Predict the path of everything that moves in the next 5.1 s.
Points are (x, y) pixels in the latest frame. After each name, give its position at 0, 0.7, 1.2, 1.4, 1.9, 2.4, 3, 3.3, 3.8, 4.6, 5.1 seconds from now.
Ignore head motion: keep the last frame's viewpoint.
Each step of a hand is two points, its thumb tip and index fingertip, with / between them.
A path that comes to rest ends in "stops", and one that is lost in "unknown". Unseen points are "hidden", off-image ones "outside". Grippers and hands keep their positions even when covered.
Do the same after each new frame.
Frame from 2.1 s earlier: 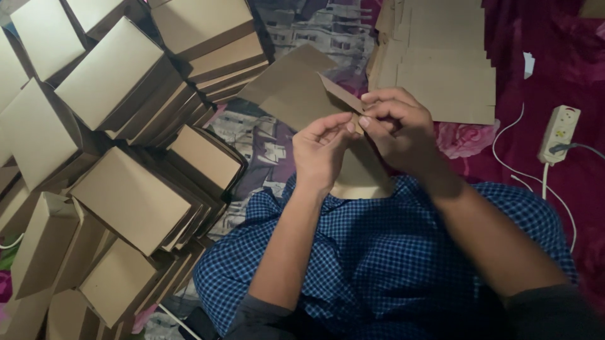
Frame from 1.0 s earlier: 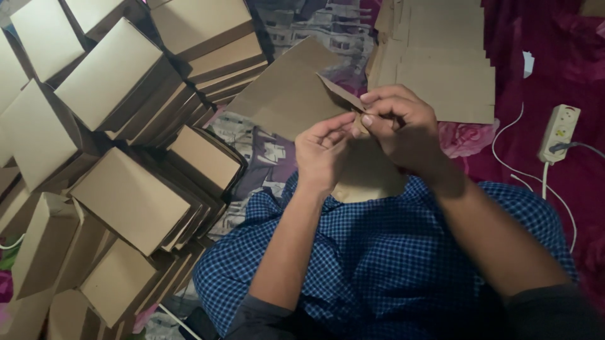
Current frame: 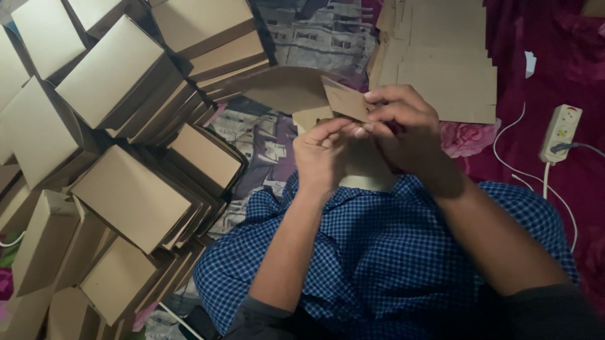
brown cardboard folding box: (329, 113) (334, 114) (333, 110) (331, 108) (356, 122) (340, 128) (351, 123) (349, 124) (347, 124) (346, 115) (344, 110)
left hand: (359, 137)/(351, 123) (355, 137)/(351, 129) (363, 126)/(347, 123) (348, 123)/(344, 130) (360, 131)/(360, 125) (352, 124)/(350, 117) (354, 126)/(357, 132) (357, 126)/(360, 132) (354, 123)/(355, 131) (353, 121)/(355, 120) (363, 124)/(352, 121)
right hand: (363, 119)/(369, 118) (368, 128)/(366, 122) (356, 127)/(361, 125) (355, 131)/(369, 113) (376, 113)/(374, 104) (364, 117)/(357, 110) (367, 122)/(370, 97) (371, 115)/(370, 95) (366, 117)/(365, 103) (370, 116)/(376, 100) (364, 112)/(373, 86)

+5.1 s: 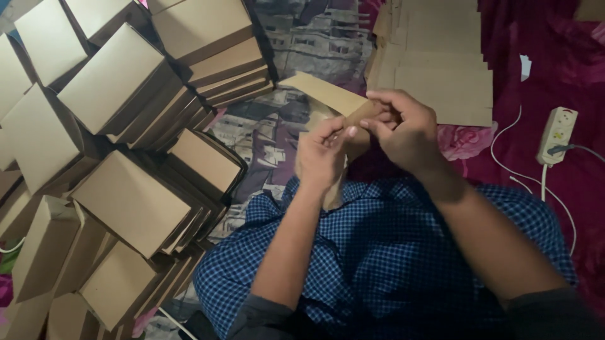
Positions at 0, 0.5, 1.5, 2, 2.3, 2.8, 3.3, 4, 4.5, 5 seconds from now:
brown cardboard folding box: (340, 113) (344, 112) (320, 116) (313, 113) (312, 116) (310, 106) stops
left hand: (360, 127)/(349, 124) (358, 125)/(356, 127) (358, 146)/(349, 118) (320, 119)/(320, 110) (323, 124)/(323, 114) (344, 127)/(336, 109) (348, 133)/(341, 107) (352, 134)/(335, 97) (349, 134)/(336, 109) (345, 134)/(333, 111)
right hand: (360, 115)/(368, 89) (361, 129)/(364, 104) (386, 117)/(391, 67) (344, 142)/(342, 129) (354, 135)/(360, 128) (351, 132)/(358, 106) (362, 121)/(375, 124) (366, 125)/(377, 127) (367, 127)/(378, 126) (362, 127)/(374, 127)

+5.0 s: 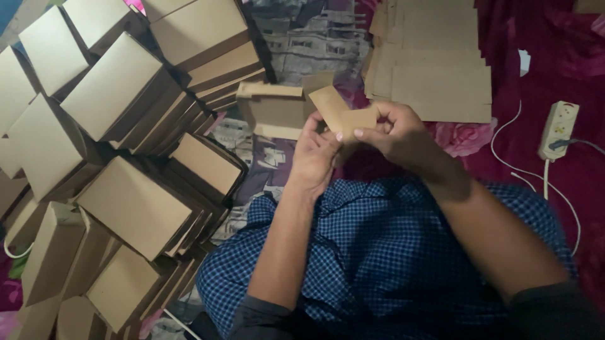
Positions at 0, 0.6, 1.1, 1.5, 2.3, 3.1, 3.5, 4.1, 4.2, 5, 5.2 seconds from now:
brown cardboard folding box: (310, 109) (315, 115) (316, 114) (311, 123) (320, 135) (318, 129) (315, 132) (313, 143) stops
left hand: (343, 135)/(330, 112) (345, 135)/(328, 109) (350, 134)/(338, 113) (352, 128)/(349, 116) (339, 123)/(337, 131) (342, 127)/(339, 136) (341, 130)/(335, 136) (339, 132)/(330, 132) (339, 133)/(330, 132) (340, 133)/(328, 123) (340, 133)/(328, 121)
right hand: (359, 127)/(371, 127) (359, 130)/(367, 127) (358, 123)/(359, 110) (345, 136)/(351, 100) (349, 127)/(350, 122) (354, 126)/(364, 103) stops

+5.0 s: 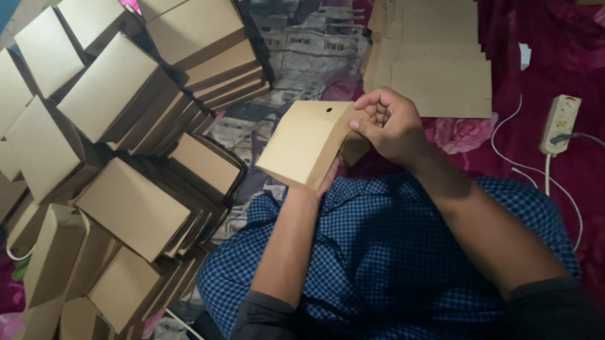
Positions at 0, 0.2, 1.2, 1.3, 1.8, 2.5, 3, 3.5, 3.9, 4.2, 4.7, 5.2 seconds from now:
brown cardboard folding box: (312, 141) (312, 141) (311, 141) (311, 137) (309, 133) (312, 125) (320, 127) (344, 118) (326, 122) (329, 133) (331, 138) (329, 148)
left hand: (338, 130)/(326, 121) (337, 131)/(325, 119) (339, 131)/(325, 109) (339, 132)/(325, 109) (336, 127)/(327, 107) (348, 119)/(342, 117) (333, 133)/(328, 130) (333, 162)/(346, 155) (301, 147)/(304, 142) (305, 145)/(299, 126) (308, 150)/(304, 151) (302, 159)/(295, 141)
right hand: (353, 120)/(357, 103) (353, 120)/(358, 102) (349, 124)/(350, 112) (349, 126)/(349, 115) (349, 131)/(350, 120) (350, 128)/(353, 99) (351, 136)/(351, 116) (422, 70)/(378, 60) (354, 116)/(352, 106) (354, 118)/(358, 115) (355, 128)/(362, 127) (356, 137)/(351, 124)

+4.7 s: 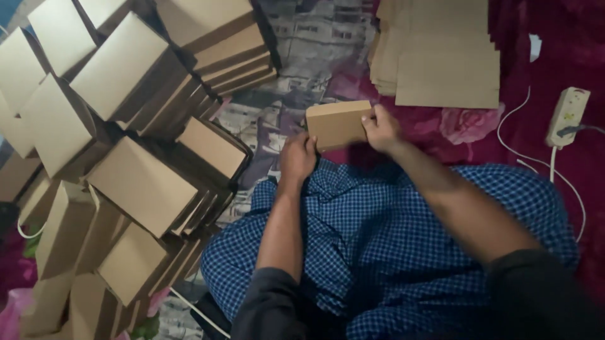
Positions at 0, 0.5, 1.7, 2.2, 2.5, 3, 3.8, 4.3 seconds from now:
brown cardboard folding box: (338, 125) (337, 134) (336, 142) stops
left hand: (315, 136)/(312, 137) (310, 143)/(304, 125) (310, 138)/(311, 131) (311, 140)/(309, 135) (309, 140)/(306, 134) (308, 142)/(309, 137) (314, 144)/(310, 127) (326, 148)/(327, 134)
right hand: (363, 115)/(370, 114) (364, 124)/(359, 110) (364, 133)/(363, 121) (363, 131)/(363, 113) (362, 130)/(364, 113) (357, 132)/(356, 127) (357, 131)/(361, 114) (353, 129)/(348, 128)

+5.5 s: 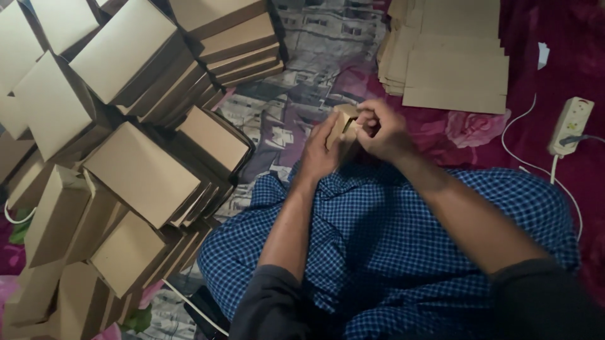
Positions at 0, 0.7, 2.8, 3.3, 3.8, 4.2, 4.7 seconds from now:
brown cardboard folding box: (346, 132) (347, 131) (120, 250) (113, 246) stops
left hand: (344, 137)/(337, 112) (345, 137)/(340, 113) (68, 252)/(75, 252) (86, 240)/(86, 225) (292, 183)/(284, 152) (352, 209)/(353, 199) (343, 195)/(350, 186)

